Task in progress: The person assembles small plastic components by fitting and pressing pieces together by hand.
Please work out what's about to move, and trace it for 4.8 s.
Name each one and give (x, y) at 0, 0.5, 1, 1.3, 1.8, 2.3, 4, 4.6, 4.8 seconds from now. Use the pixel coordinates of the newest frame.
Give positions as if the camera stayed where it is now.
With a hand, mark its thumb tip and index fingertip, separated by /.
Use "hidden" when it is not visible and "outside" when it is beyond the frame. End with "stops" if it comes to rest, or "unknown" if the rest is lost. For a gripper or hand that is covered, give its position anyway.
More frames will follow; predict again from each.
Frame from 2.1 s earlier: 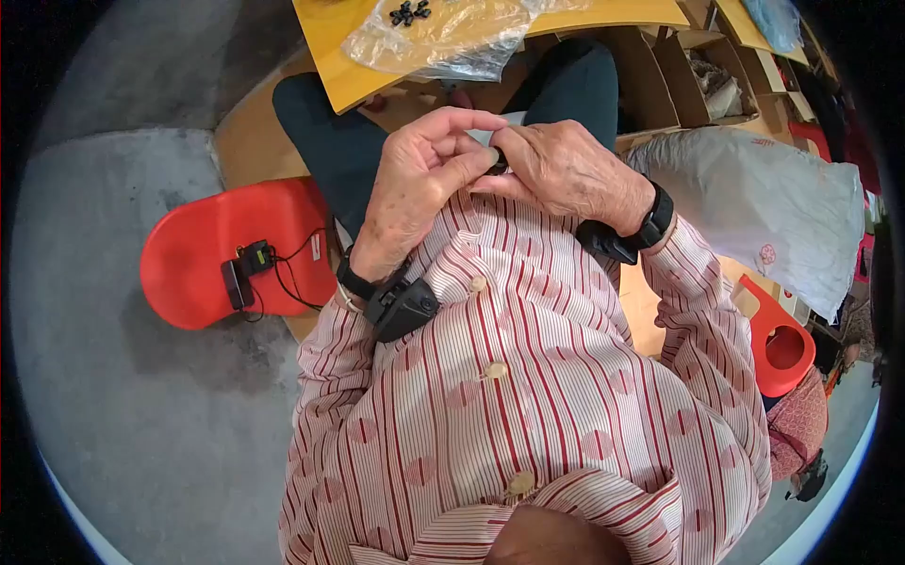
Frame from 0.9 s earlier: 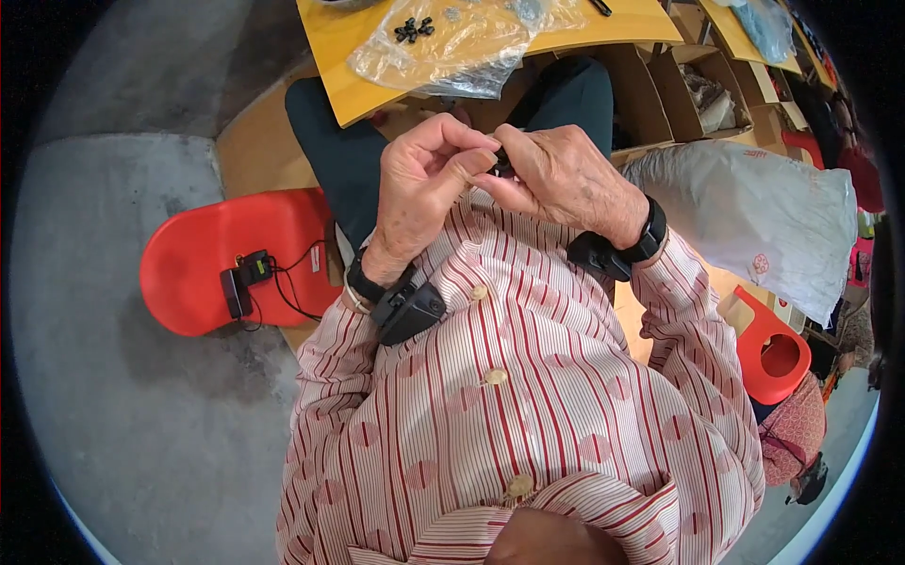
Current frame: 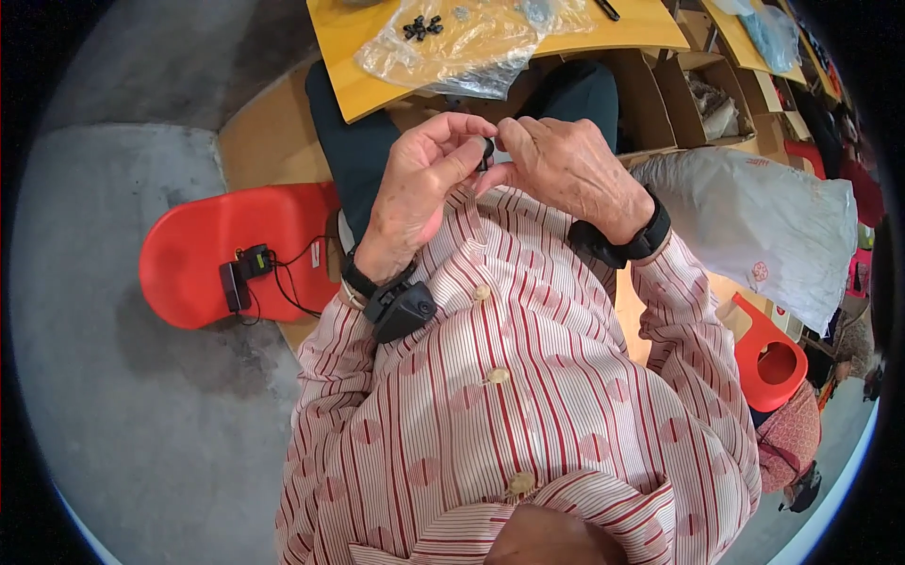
small black plastic component: (485, 153) (499, 101) (518, 102) (561, 70) hidden hidden (485, 24) (446, 82) (452, 86)
left hand: (482, 146)/(488, 132) (483, 91)/(491, 78) (502, 85)/(505, 71) (546, 51)/(548, 34) unknown
right hand: (488, 183)/(518, 144) (496, 130)/(524, 103) (519, 119)/(550, 110) (553, 88)/(589, 84) unknown

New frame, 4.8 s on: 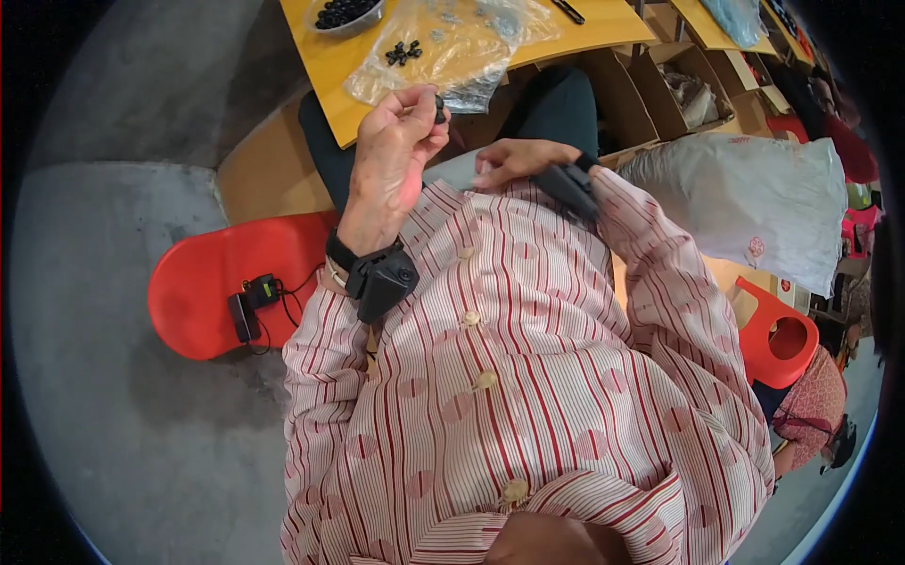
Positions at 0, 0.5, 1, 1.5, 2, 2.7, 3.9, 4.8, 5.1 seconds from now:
small black plastic component: (438, 109) (468, 110) (512, 134) (516, 156) (511, 184) (507, 197) (496, 219) stops
left hand: (429, 96)/(428, 92) (459, 95)/(459, 92) (509, 116)/(510, 110) (512, 140)/(505, 123) (504, 168)/(499, 143) (498, 181)/(498, 155) (489, 200)/(496, 173) (484, 212)/(500, 168) (489, 212)/(499, 174)
right hand: (475, 186)/(485, 185) (516, 176)/(520, 157) (506, 160)/(529, 120) (494, 186)/(520, 134) (488, 208)/(494, 162) (485, 218)/(476, 178) (485, 250)/(503, 206) (483, 245)/(493, 206) (483, 239)/(488, 201)

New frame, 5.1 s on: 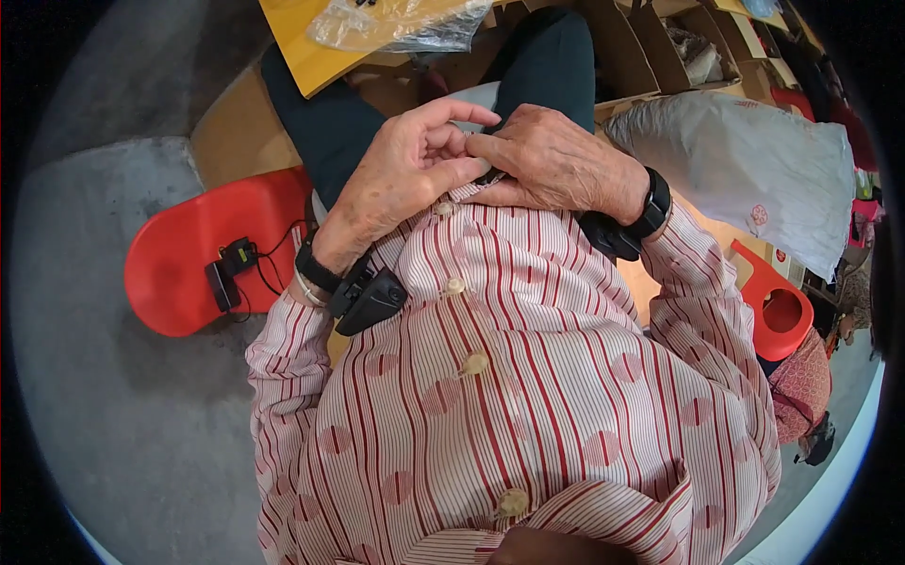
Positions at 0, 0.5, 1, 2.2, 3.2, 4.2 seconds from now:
small black plastic component: (488, 174) (489, 180) (491, 183) (480, 181) (477, 153) (471, 152)
left hand: (478, 168)/(490, 124) (482, 175)/(490, 131) (480, 178)/(483, 125) (485, 222)/(486, 152) (490, 170)/(491, 128) (479, 166)/(480, 153)
right hand: (471, 200)/(477, 155) (477, 206)/(489, 165) (479, 210)/(477, 165) (471, 207)/(493, 175) (475, 187)/(500, 154) (530, 199)/(554, 169)

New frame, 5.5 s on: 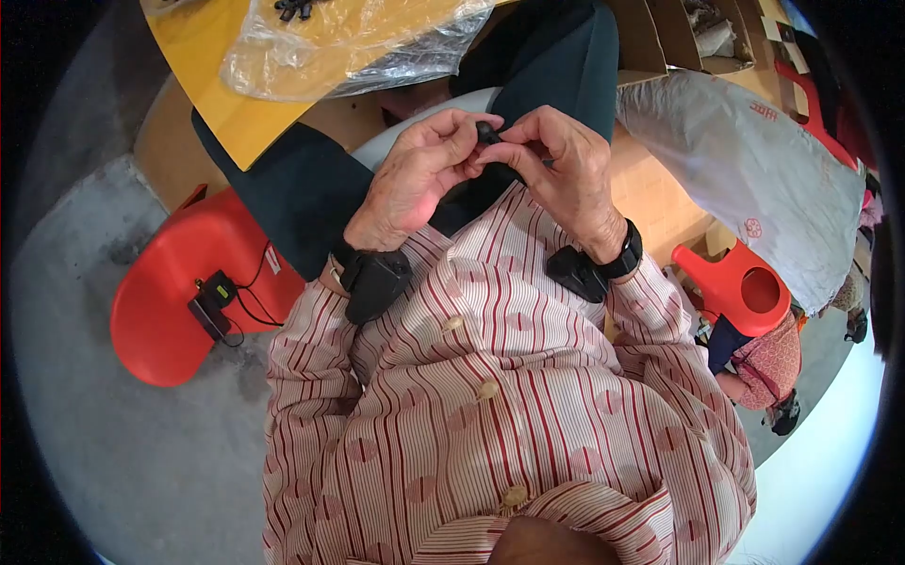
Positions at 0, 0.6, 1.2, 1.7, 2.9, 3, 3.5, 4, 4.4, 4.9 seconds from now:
small black plastic component: (486, 134) (482, 142) (483, 144) (485, 142) hidden hidden (463, 137) hidden hidden hidden
left hand: (474, 123)/(496, 123) (466, 134)/(487, 126) (465, 130)/(483, 121) (471, 133)/(487, 126) (471, 144)/(487, 138) (467, 140)/(484, 135) (459, 146)/(475, 145) (466, 140)/(471, 137) (474, 143)/(475, 137) (474, 142)/(477, 137)
right hand: (492, 155)/(521, 145) (492, 158)/(514, 147) (488, 162)/(508, 148) (484, 164)/(508, 148) (496, 152)/(474, 130) (496, 150)/(472, 127) (485, 144)/(481, 131) (482, 143)/(495, 130) (485, 143)/(504, 123) (482, 150)/(503, 120)

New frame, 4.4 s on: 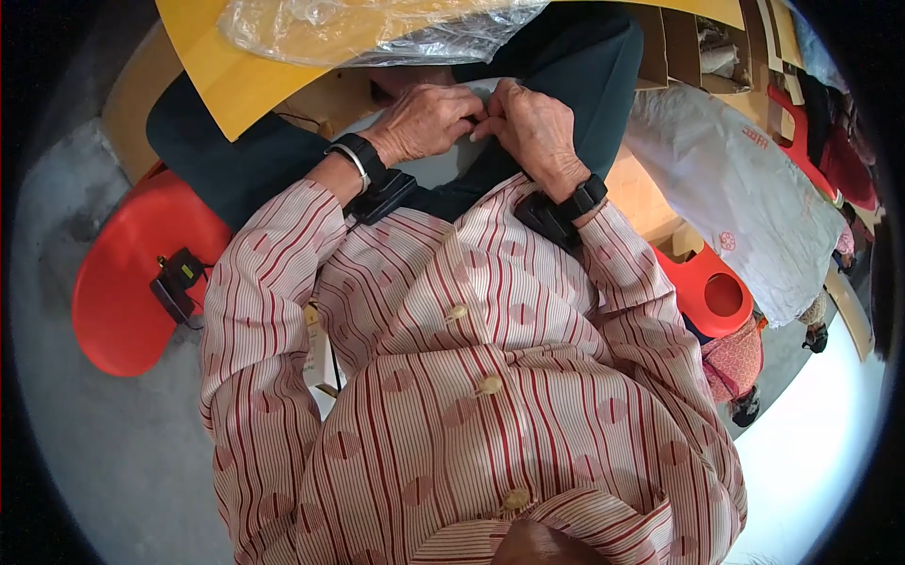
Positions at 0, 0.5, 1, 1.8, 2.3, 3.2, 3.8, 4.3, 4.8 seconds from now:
right hand: (480, 125)/(503, 108) (477, 132)/(502, 105) (476, 46)/(476, 54) (488, 37)/(477, 37) (475, 47)/(471, 44) (491, 35)/(490, 38) (504, 53)/(502, 65) (503, 58)/(501, 65) (503, 54)/(504, 72)

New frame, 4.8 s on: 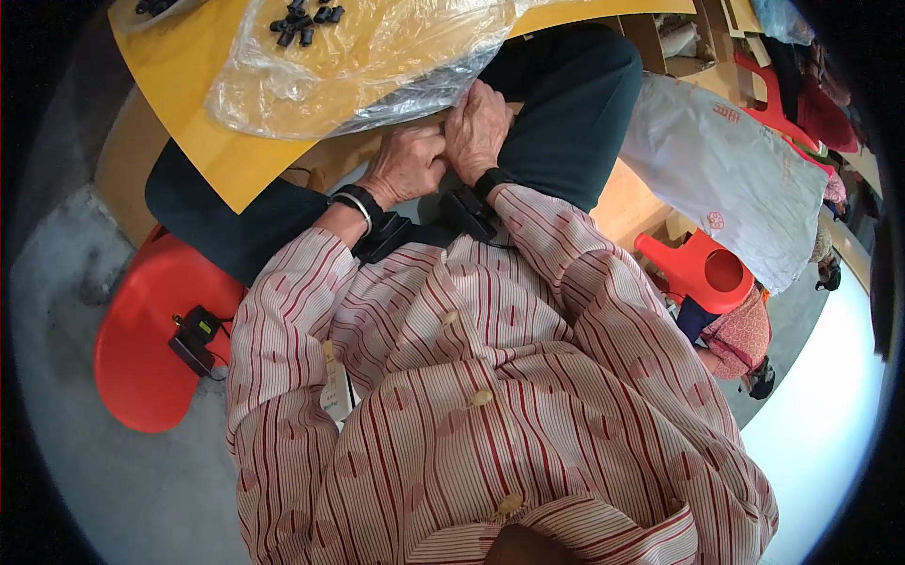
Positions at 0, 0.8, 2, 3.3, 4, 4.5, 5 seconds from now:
left hand: (440, 160)/(441, 152) (446, 158)/(445, 152) (451, 166)/(448, 161) (439, 166)/(439, 160) (449, 181)/(446, 179) (442, 163)/(438, 160) (442, 151)/(436, 145)
right hand: (458, 85)/(462, 101) (467, 92)/(471, 99) (462, 105)/(467, 109) (456, 90)/(462, 105) (464, 113)/(469, 118) (459, 88)/(461, 95) (451, 149)/(458, 139)

